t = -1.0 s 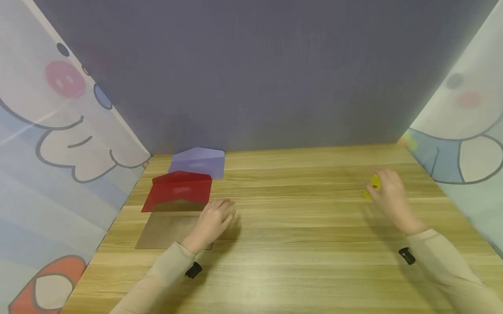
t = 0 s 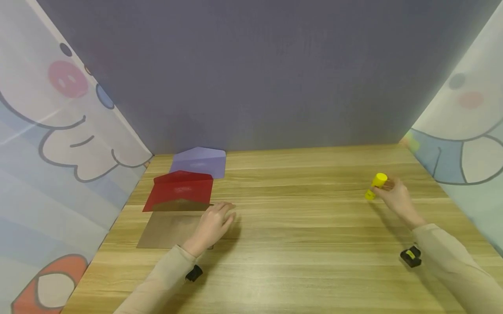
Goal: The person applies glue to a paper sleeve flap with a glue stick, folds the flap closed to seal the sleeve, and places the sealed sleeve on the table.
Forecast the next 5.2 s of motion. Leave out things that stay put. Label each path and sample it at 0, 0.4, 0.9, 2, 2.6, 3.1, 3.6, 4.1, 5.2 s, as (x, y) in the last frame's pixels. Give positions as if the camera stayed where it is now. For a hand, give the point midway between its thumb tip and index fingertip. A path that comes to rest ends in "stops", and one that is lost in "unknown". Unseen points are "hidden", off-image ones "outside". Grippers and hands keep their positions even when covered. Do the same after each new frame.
yellow glue stick: (374, 189) (373, 188) (365, 184) (318, 195) (306, 211) (300, 215) (306, 215) (310, 215) (319, 210)
yellow glue stick cap: (380, 179) (380, 179) (374, 174) (310, 188) (291, 209) (287, 213) (278, 211) (259, 207) (231, 212)
left hand: (233, 213) (234, 214) (239, 214) (269, 210) (282, 211) (289, 218) (278, 215) (257, 211) (231, 216)
right hand: (386, 182) (381, 186) (371, 182) (317, 198) (300, 215) (296, 220) (300, 221) (308, 221) (315, 215)

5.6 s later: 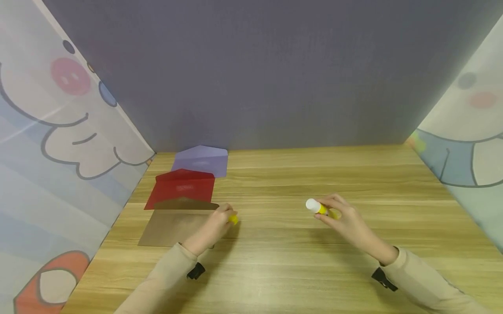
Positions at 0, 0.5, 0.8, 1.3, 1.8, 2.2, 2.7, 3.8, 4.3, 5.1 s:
yellow glue stick: (323, 209) (324, 209) (324, 209) (322, 210) (316, 205) (310, 201) (305, 202) (301, 206) stops
left hand: (232, 222) (232, 228) (233, 228) (239, 221) (260, 218) (274, 216) (288, 218) (293, 224) (289, 222) (286, 222)
right hand: (318, 213) (320, 213) (320, 213) (320, 209) (317, 201) (313, 197) (309, 197) (303, 202) stops

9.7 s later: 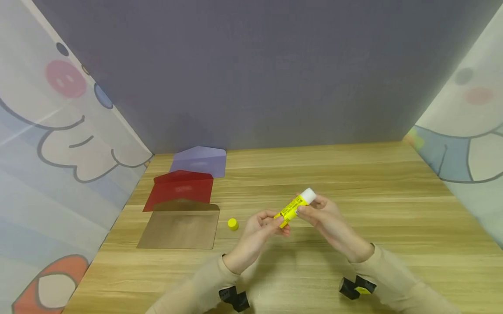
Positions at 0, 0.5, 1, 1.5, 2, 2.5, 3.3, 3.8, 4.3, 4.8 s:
yellow glue stick: (295, 208) (296, 206) (298, 206) (302, 206) (313, 206) (324, 204) (333, 205) stops
left hand: (286, 222) (286, 221) (286, 222) (286, 226) (263, 226) (223, 216) (173, 209) (161, 207) (159, 209) (155, 214)
right hand: (298, 205) (298, 205) (299, 204) (305, 203) (316, 202) (329, 202) (339, 202) stops

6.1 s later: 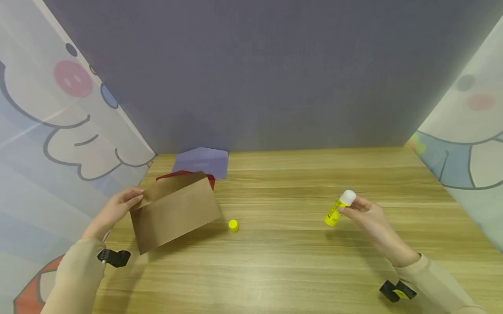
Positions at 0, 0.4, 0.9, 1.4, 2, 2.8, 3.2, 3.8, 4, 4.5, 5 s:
yellow glue stick: (340, 208) (341, 207) (347, 206) (354, 202) (353, 201) (351, 199) (351, 200) (351, 201) (351, 201) (346, 205) (341, 204)
brown paper envelope: (174, 212) (202, 203) (250, 203) (280, 201) (289, 204) stops
left hand: (136, 197) (166, 184) (220, 181) (254, 177) (269, 182) (267, 186) (269, 185) (281, 208) (277, 212) (272, 214) (272, 215)
right hand: (344, 205) (346, 205) (352, 205) (361, 202) (358, 200) (358, 198) (356, 198) (354, 198) (355, 199) (346, 200) (339, 199)

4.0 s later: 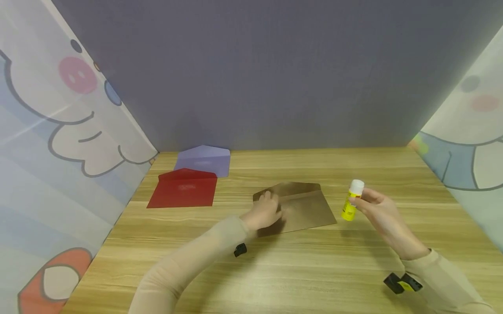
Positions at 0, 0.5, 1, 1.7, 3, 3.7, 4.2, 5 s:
yellow glue stick: (353, 201) (348, 204) (343, 204) (321, 192) (288, 192) (283, 195) (288, 195) (302, 194)
right hand: (357, 198) (348, 199) (341, 198) (322, 193) (286, 196) (280, 200) (286, 199) (301, 199)

